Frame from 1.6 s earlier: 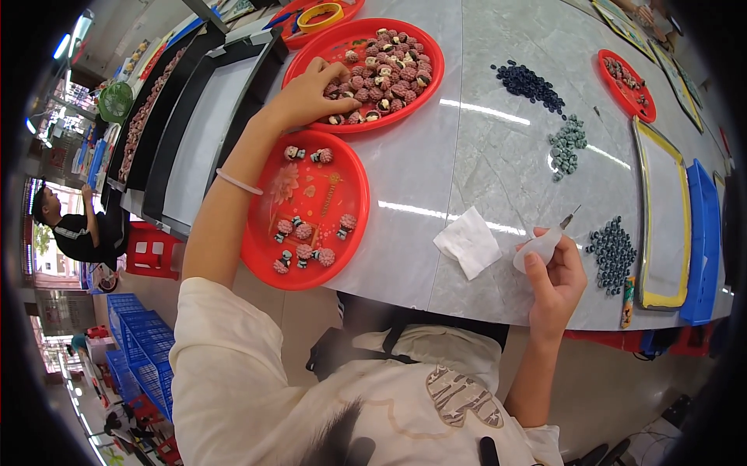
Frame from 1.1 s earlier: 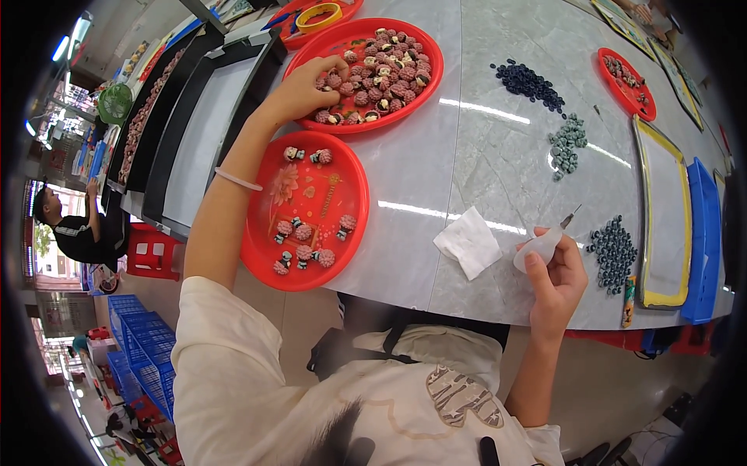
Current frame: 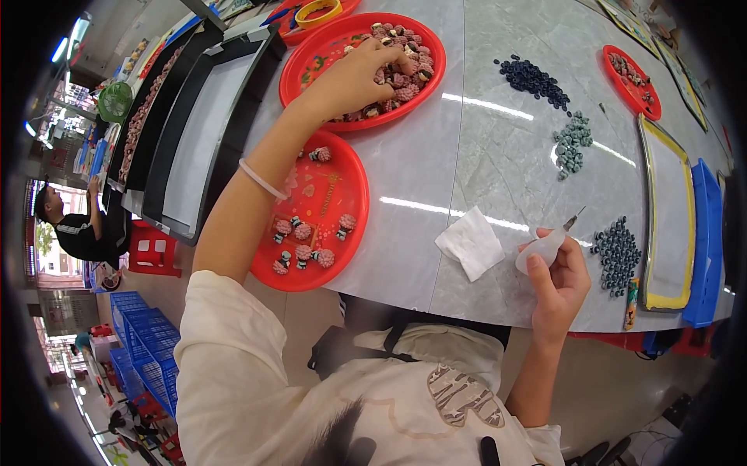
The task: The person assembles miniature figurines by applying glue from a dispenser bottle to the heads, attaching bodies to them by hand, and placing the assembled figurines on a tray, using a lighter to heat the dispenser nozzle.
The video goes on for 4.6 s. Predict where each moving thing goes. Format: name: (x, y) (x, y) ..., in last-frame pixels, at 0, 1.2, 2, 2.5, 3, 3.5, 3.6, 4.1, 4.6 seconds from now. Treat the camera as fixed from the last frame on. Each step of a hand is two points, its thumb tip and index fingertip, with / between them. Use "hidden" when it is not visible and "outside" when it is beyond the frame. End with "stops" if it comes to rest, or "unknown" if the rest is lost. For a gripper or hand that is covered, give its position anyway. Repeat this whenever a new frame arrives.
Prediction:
translucent glue bottle with needle nozzle: hidden (541, 251) (565, 262) (569, 273) (558, 283) (557, 291) (571, 289) (550, 231) (548, 231)
left hand: (386, 90)/(404, 71) (392, 74)/(384, 58) (481, 289)/(489, 258) (487, 275)/(489, 249) (492, 276)/(491, 251) (492, 279)/(491, 252) (492, 278)/(492, 252) (480, 281)/(486, 258) (484, 281)/(488, 258)

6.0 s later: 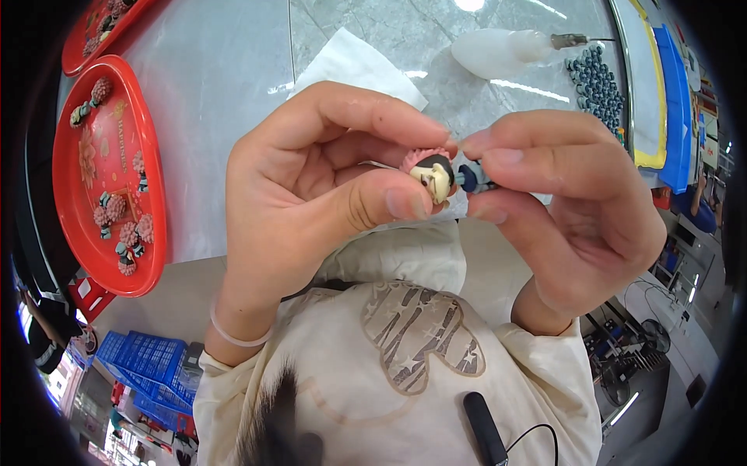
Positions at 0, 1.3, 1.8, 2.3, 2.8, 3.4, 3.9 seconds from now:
translucent glue bottle with needle nozzle: (500, 52) (500, 52) (500, 52) (500, 52) (500, 52) (500, 52) (613, 137)
figurine head with pink hair: (430, 175) (427, 186) (442, 167) (142, 208) (69, 159) stops
small blue-grey figurine body: (472, 177) (459, 189) (472, 173) (148, 230) (79, 150) stops
left hand: (441, 202)/(412, 121) (434, 233)/(417, 153) (443, 198)/(441, 142) (179, 272)/(132, 181) (59, 117)/(69, 65) unknown
right hand: (474, 199)/(508, 160) (435, 238)/(479, 180) (463, 179)/(481, 164) (473, 208)/(471, 183) (523, 168)/(530, 144) (526, 75)/(530, 39) (620, 161)/(596, 102)

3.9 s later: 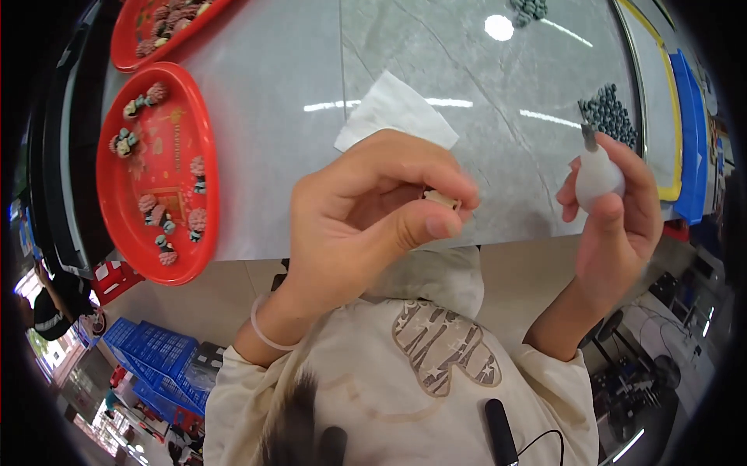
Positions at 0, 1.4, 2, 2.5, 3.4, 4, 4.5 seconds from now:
translucent glue bottle with needle nozzle: (599, 178) (601, 235) (554, 137) (578, 160) (530, 134) stops
figurine head with pink hair: (440, 200) (452, 194) (445, 207) (450, 205) (434, 208) (454, 255) (464, 265)
small blue-grey figurine body: hidden hidden hidden hidden hidden (515, 266) (494, 271)
left hand: (461, 235)/(449, 172) (458, 203)/(453, 152) (447, 206)/(448, 166) (457, 204)/(454, 166) (437, 212)/(448, 175) (468, 296)/(462, 220) (470, 319)/(458, 246)
right hand: (614, 197)/(601, 144) (623, 288)/(653, 181) (557, 158)/(591, 114) (566, 183)/(588, 134) (612, 151)/(610, 128) (517, 302)/(536, 264) (496, 291)/(522, 286)

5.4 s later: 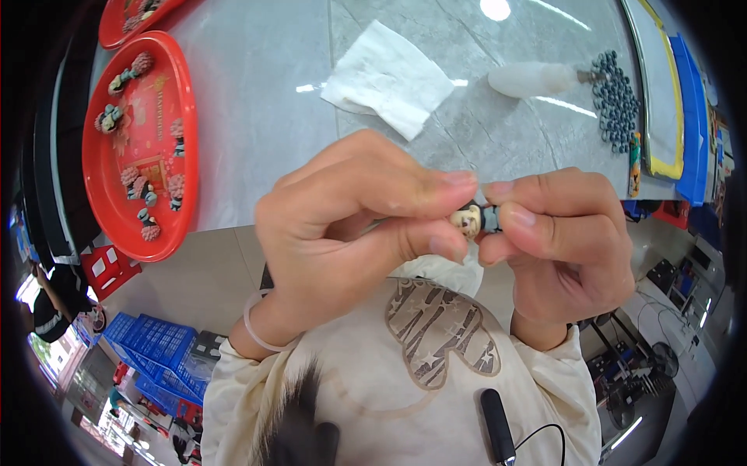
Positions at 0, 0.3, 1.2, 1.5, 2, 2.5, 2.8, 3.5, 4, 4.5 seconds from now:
translucent glue bottle with needle nozzle: (532, 79) (532, 79) (532, 79) (532, 79) (571, 85) (641, 156) (621, 147) (625, 191) (595, 89) (533, 73)
figurine head with pink hair: (467, 220) (443, 181) (159, 158) (121, 161) stops
small blue-grey figurine body: (490, 219) (457, 195) (149, 159) (112, 160) stops
figurine head with pink hair: hidden hidden hidden hidden (434, 110) (474, 139) (474, 137) (473, 139) (472, 146) (483, 155)
left hand: (466, 253)/(449, 192) (459, 250)/(457, 143) outside unknown
right hand: (467, 235)/(514, 219) (478, 292)/(463, 184) (545, 179)/(539, 164) (575, 131)/(577, 106) (562, 112)/(558, 69) (688, 257)/(654, 132) (669, 186)/(624, 96) (645, 259)/(655, 142) (619, 110)/(634, 102) (596, 94)/(605, 63)

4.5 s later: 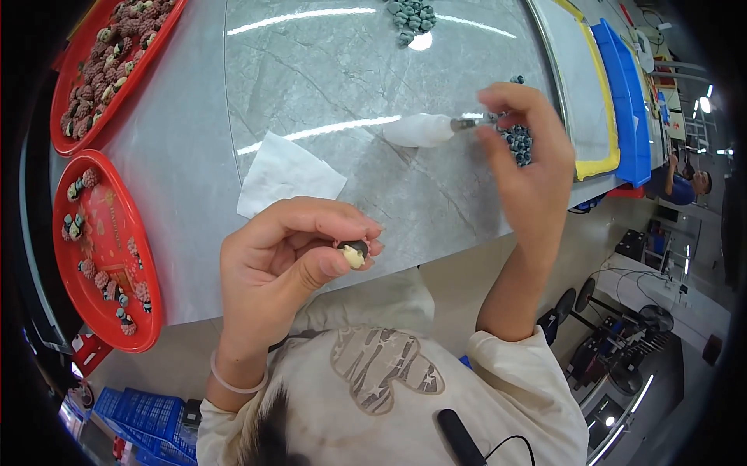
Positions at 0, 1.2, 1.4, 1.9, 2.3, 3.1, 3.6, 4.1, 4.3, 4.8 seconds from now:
figurine head with pink hair: (354, 253) (344, 254) (348, 256) (348, 252) (347, 256) (352, 257) (351, 259) (360, 276) stops
small blue-grey figurine body: hidden (382, 252) (386, 249) (383, 252) (373, 254) (372, 257) (372, 259) (386, 280) (384, 276) (358, 293)
left hand: (346, 262)/(353, 227) (339, 273)/(337, 214) (346, 275)/(340, 219) (351, 276)/(340, 222) (357, 282)/(340, 231) (356, 273)/(345, 232) (357, 280)/(344, 232) (361, 300)/(355, 247) (358, 290)/(354, 245) (375, 339)/(371, 232)
right hand: (491, 130)/(495, 97) (390, 275)/(401, 242) (389, 267)/(408, 236) (376, 268)/(396, 252) (366, 265)/(391, 250) (358, 275)/(387, 261) (358, 288)/(388, 263) (384, 282)/(401, 269) (382, 281)/(398, 268) (374, 323)/(418, 256)

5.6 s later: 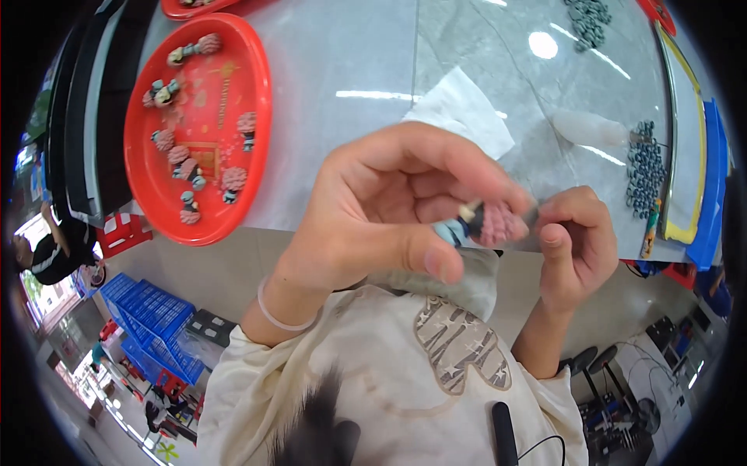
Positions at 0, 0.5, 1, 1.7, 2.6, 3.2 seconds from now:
figurine head with pink hair: (490, 221) (452, 192) (484, 213) (501, 206) stops
small blue-grey figurine body: (449, 232) (414, 214) (477, 240) (523, 220) (521, 219) (521, 210)
left hand: (461, 314)/(482, 191) (419, 309)/(433, 144) (486, 313)/(484, 179) (502, 234)/(495, 166) (505, 235)/(499, 180) (501, 228)/(498, 177)
right hand: (536, 226)/(553, 212) (537, 210)/(548, 207) (502, 242)/(523, 223) (500, 245)/(549, 200) (512, 231)/(540, 212) (516, 222)/(538, 200)

